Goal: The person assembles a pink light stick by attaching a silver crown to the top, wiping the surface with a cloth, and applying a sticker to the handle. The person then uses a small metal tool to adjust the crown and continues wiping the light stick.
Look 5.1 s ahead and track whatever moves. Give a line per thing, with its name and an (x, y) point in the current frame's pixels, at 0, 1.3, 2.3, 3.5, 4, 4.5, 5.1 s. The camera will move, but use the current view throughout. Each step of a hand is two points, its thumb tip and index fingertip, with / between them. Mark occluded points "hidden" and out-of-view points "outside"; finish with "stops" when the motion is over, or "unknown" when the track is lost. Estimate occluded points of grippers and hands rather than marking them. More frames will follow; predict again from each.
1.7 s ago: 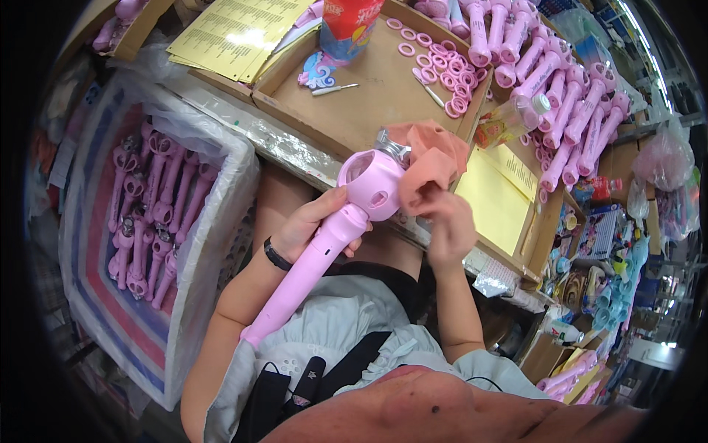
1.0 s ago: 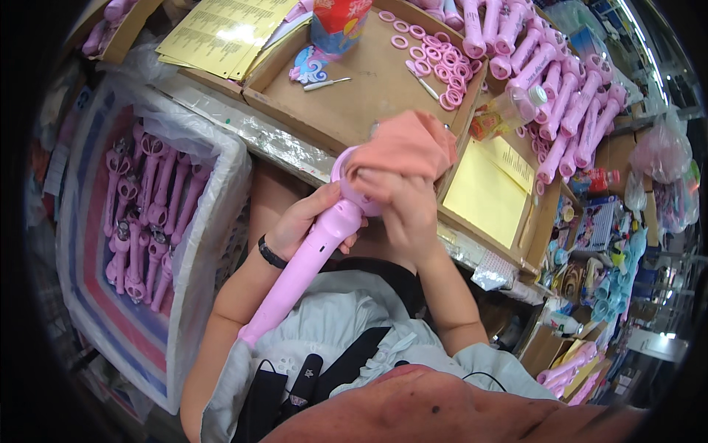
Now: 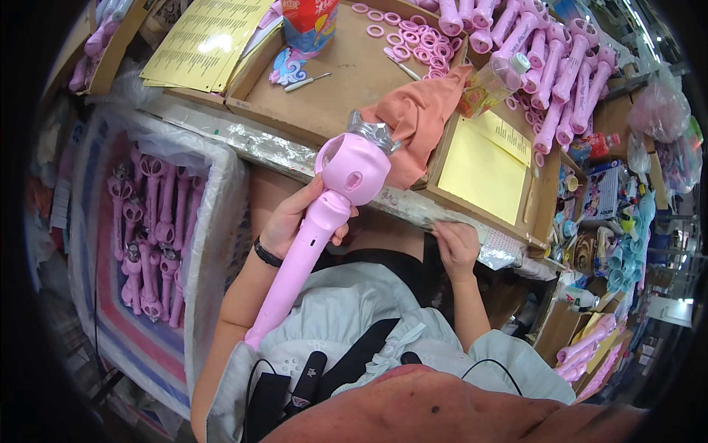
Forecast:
small metal blade: hidden (390, 161) (384, 166) (381, 173) (372, 155) (374, 159) (378, 157)
left hand: (313, 175)/(348, 186) (306, 177)/(346, 186) (305, 177)/(346, 182) (297, 176)/(343, 180) stops
right hand: (438, 229)/(441, 223) (390, 174)/(396, 171) (390, 179)/(397, 178) (390, 168)/(390, 159) (384, 163)/(381, 156) (383, 163)/(382, 156) (389, 157)/(390, 149)

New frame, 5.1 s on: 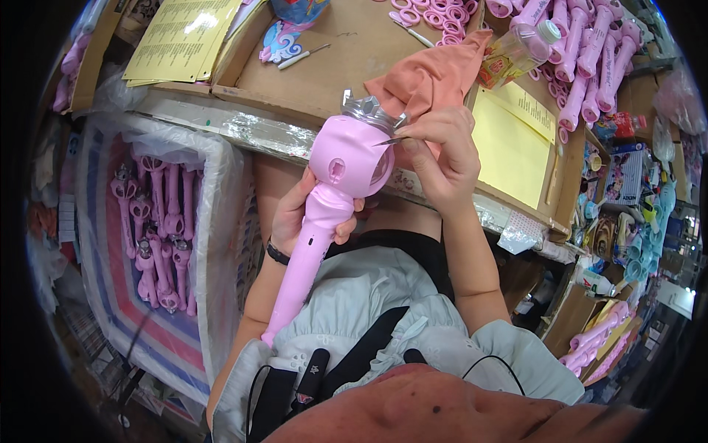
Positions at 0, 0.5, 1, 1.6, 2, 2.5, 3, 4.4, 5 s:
pink light stick with silver crown: (324, 215) (326, 215) (330, 217) (335, 218) (337, 221) stops
small metal blade: (388, 142) (385, 153) (386, 136) (396, 153) (404, 157) (403, 160) (408, 158) (415, 157) (419, 154)
left hand: (298, 165)/(351, 164) (298, 165)/(351, 165) (311, 170)/(357, 175) (321, 174)/(356, 167) (331, 177)/(353, 163) (335, 179)/(354, 160) stops
right hand: (401, 141)/(402, 132) (397, 145)/(399, 137) (402, 137)/(403, 131) (414, 145)/(422, 138) (413, 171)/(419, 159) (415, 180)/(416, 166) (420, 178)/(419, 166) (418, 177)/(417, 165) (425, 171)/(421, 160)

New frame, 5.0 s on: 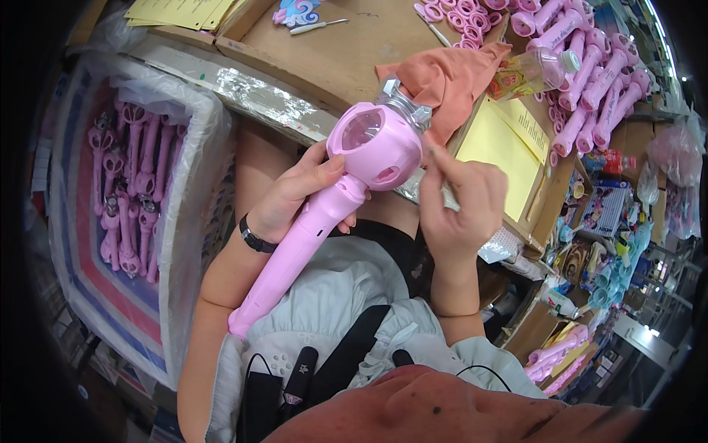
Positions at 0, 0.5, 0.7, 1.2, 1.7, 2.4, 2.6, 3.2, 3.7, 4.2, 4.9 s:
small metal blade: (427, 148) (438, 138) (414, 148) (403, 147) (395, 147) (391, 152) (402, 147) (420, 145) (400, 153) (410, 153) (412, 155)
right hand: (428, 167)/(430, 155) (435, 163)/(438, 150) (418, 169)/(423, 155) (414, 165)/(420, 152) (415, 166)/(419, 157) (415, 168)/(418, 157) (418, 167)/(421, 156) (426, 167)/(433, 154) (415, 169)/(419, 158) stops

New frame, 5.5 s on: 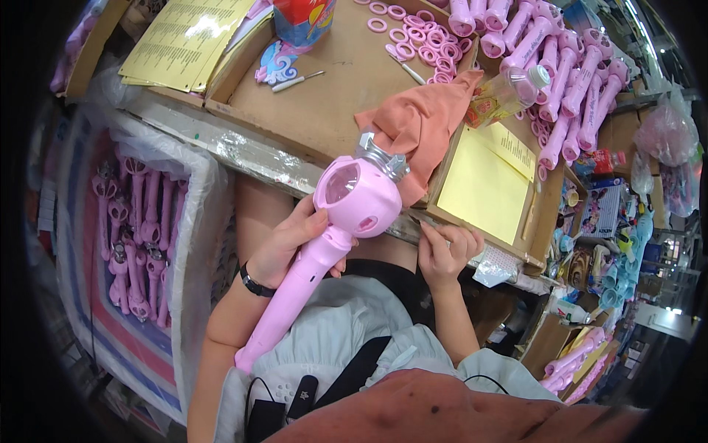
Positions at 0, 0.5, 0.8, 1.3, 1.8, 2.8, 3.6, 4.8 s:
pink light stick with silver crown: (322, 254) (317, 252) (276, 207) (298, 232) (296, 231) (306, 250) (288, 229) (296, 246)
salmon-orange cloth: (419, 124) (423, 117) (404, 131) (415, 111) (397, 128) (398, 128) (331, 128) (408, 131)
small metal blade: (417, 223) hidden hidden hidden hidden (443, 245) (443, 245) (443, 231)
left hand: (319, 214)/(340, 195) (315, 211)/(334, 192) (273, 173)/(273, 137) (284, 208)/(293, 145) (293, 207)/(283, 142) (332, 247)/(290, 169) (315, 205)/(274, 153) (322, 231)/(294, 167)
right hand: (426, 230)/(425, 227) (412, 167)/(418, 150) (419, 131)/(417, 115) (432, 106)/(428, 94) (400, 138)/(420, 107) (392, 174)/(360, 148) (306, 178)/(309, 163) (442, 238)/(444, 233)

